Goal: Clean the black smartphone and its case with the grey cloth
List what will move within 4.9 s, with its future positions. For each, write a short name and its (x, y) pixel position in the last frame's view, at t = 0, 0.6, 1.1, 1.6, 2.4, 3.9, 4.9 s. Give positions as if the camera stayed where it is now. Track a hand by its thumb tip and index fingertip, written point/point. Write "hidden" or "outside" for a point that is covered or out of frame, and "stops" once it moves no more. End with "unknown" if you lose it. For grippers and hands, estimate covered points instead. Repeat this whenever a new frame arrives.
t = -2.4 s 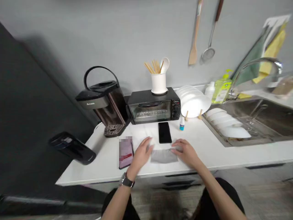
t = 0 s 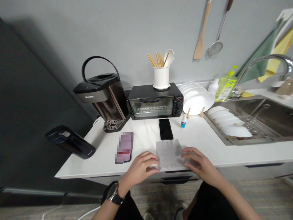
small white and blue spray bottle: (184, 121) (184, 121) (184, 121) (184, 121) (179, 149) (220, 192) hidden
left hand: (160, 170)/(161, 167) (161, 164)/(164, 148) (161, 165)/(164, 149) (162, 166)/(164, 146) (166, 172)/(166, 153) (148, 187)/(143, 194) (151, 143)/(149, 149)
right hand: (187, 163)/(182, 159) (174, 158)/(169, 147) (174, 159)/(170, 149) (173, 155)/(170, 147) (175, 150)/(175, 152) (215, 178)/(206, 185) (175, 150)/(168, 145)

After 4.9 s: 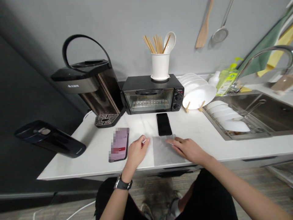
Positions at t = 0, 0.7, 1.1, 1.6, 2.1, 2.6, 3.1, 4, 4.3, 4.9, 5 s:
small white and blue spray bottle: hidden hidden hidden hidden (181, 166) (194, 119) (196, 118) stops
black smartphone: (164, 124) (164, 124) (164, 124) (164, 124) (164, 124) (164, 124) (161, 119) (183, 165) (183, 172) (188, 177) (190, 179)
left hand: (148, 139)/(146, 145) (148, 139)/(146, 145) (148, 139)/(145, 145) (183, 172)/(170, 173) (175, 162)/(170, 166) (158, 138)/(155, 134) (165, 129)/(155, 122) (165, 175)/(176, 153) (164, 184)/(175, 159) (170, 190)/(182, 161) (172, 191)/(184, 162)
right hand: (173, 146)/(167, 141) (175, 145)/(169, 140) (176, 147)/(170, 142) (184, 174)/(171, 165) (183, 165)/(174, 158) (188, 122)/(190, 115) (204, 129)/(210, 121) (192, 149)/(181, 152) (192, 154)/(183, 159) (200, 160)/(183, 152) (201, 161)/(184, 153)

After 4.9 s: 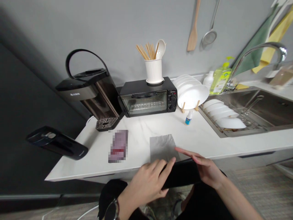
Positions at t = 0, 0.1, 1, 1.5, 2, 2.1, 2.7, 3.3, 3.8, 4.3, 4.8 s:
grey cloth: (163, 147) (163, 147) (163, 147) (163, 147) (163, 147) (163, 147) (163, 147) (164, 147) (183, 134) (160, 143) (175, 134)
black smartphone: (180, 174) (182, 175) (183, 186) (178, 181) (132, 145) (152, 132) (162, 122) stops
translucent grey phone case with black rim: hidden hidden (195, 165) (192, 165) (190, 166) (189, 172) (183, 167) (148, 161) (167, 145) (169, 141) (165, 143)
left hand: (165, 187)/(174, 159) (166, 188)/(176, 159) (171, 207)/(166, 163) (173, 198)/(167, 161) (148, 159)/(129, 138) (153, 143)/(147, 123) (168, 142)/(166, 125) (143, 174)/(139, 155) (163, 156)/(159, 135) (158, 154)/(157, 133) (163, 154)/(160, 134)
right hand: (190, 156)/(177, 150) (191, 157)/(177, 151) (206, 174)/(189, 155) (195, 164)/(184, 160) (209, 163)/(203, 160) (208, 167)/(203, 163) (200, 163)/(197, 157) (169, 139)/(170, 137) (181, 139)/(180, 139) (155, 156)/(156, 155) (168, 146)/(171, 137)

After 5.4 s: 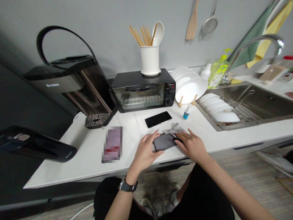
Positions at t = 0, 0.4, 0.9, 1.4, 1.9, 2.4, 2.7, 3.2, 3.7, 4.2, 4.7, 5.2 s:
grey cloth: (174, 130) (160, 140) (166, 133) (173, 132) (169, 141) (159, 144) (172, 133) (163, 143) (159, 145) (163, 139) (171, 133) (172, 133)
translucent grey phone case with black rim: (166, 141) (169, 136) (166, 139) (166, 141) (168, 136) (169, 137) (165, 141) (168, 136) (169, 136) (170, 136) (164, 141) (163, 139)
right hand: (175, 142)/(174, 135) (155, 159)/(154, 154) (155, 151)/(159, 140) (172, 143)/(173, 133) (168, 155)/(168, 148) (151, 162)/(155, 158) (174, 144)/(175, 139) (165, 154)/(164, 149) (151, 157)/(154, 155) (154, 149)/(159, 145) (163, 142)/(167, 138) (171, 140)/(174, 136)

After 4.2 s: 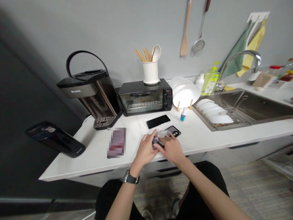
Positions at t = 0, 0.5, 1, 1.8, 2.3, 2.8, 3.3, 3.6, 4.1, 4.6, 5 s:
grey cloth: (161, 136) (168, 131) (169, 132) (169, 130) (167, 135) (161, 141) (158, 144) (167, 129) (168, 131) (167, 133) (157, 144)
translucent grey phone case with black rim: (168, 134) (162, 139) (162, 138) (162, 139) (164, 139) (165, 135) (165, 135) (162, 139) (164, 138) (164, 138) (164, 135)
right hand: (154, 146)/(158, 143) (161, 140)/(165, 137) (168, 138)/(171, 135) (167, 136)/(169, 133) (168, 141)/(170, 139) (164, 147)/(164, 144) (157, 154)/(159, 149) (162, 137)/(167, 133) (167, 138)/(168, 134) (168, 140)/(169, 138) (152, 159)/(153, 148)

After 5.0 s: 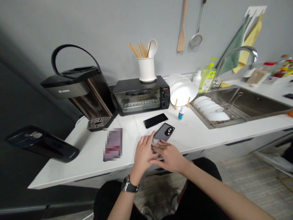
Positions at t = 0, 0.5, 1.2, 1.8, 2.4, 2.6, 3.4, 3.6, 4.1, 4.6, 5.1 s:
grey cloth: (156, 145) (157, 138) (155, 144) (157, 143) (158, 143) (173, 128) (155, 142) (162, 140) (155, 145) (155, 142) (161, 129)
translucent grey phone case with black rim: (163, 134) (165, 133) (164, 135) (165, 135) (166, 136) (164, 137) (164, 135) (161, 136) (161, 135) (162, 134) (158, 140)
right hand: (151, 160)/(151, 149) (154, 148)/(156, 139) (151, 160)/(153, 149) (156, 156)/(156, 150) (158, 157)/(156, 148) (169, 137)/(169, 131) (154, 157)/(152, 145) (163, 149)/(160, 142) (157, 160)/(152, 147) (155, 159)/(151, 141) (159, 145)/(159, 133)

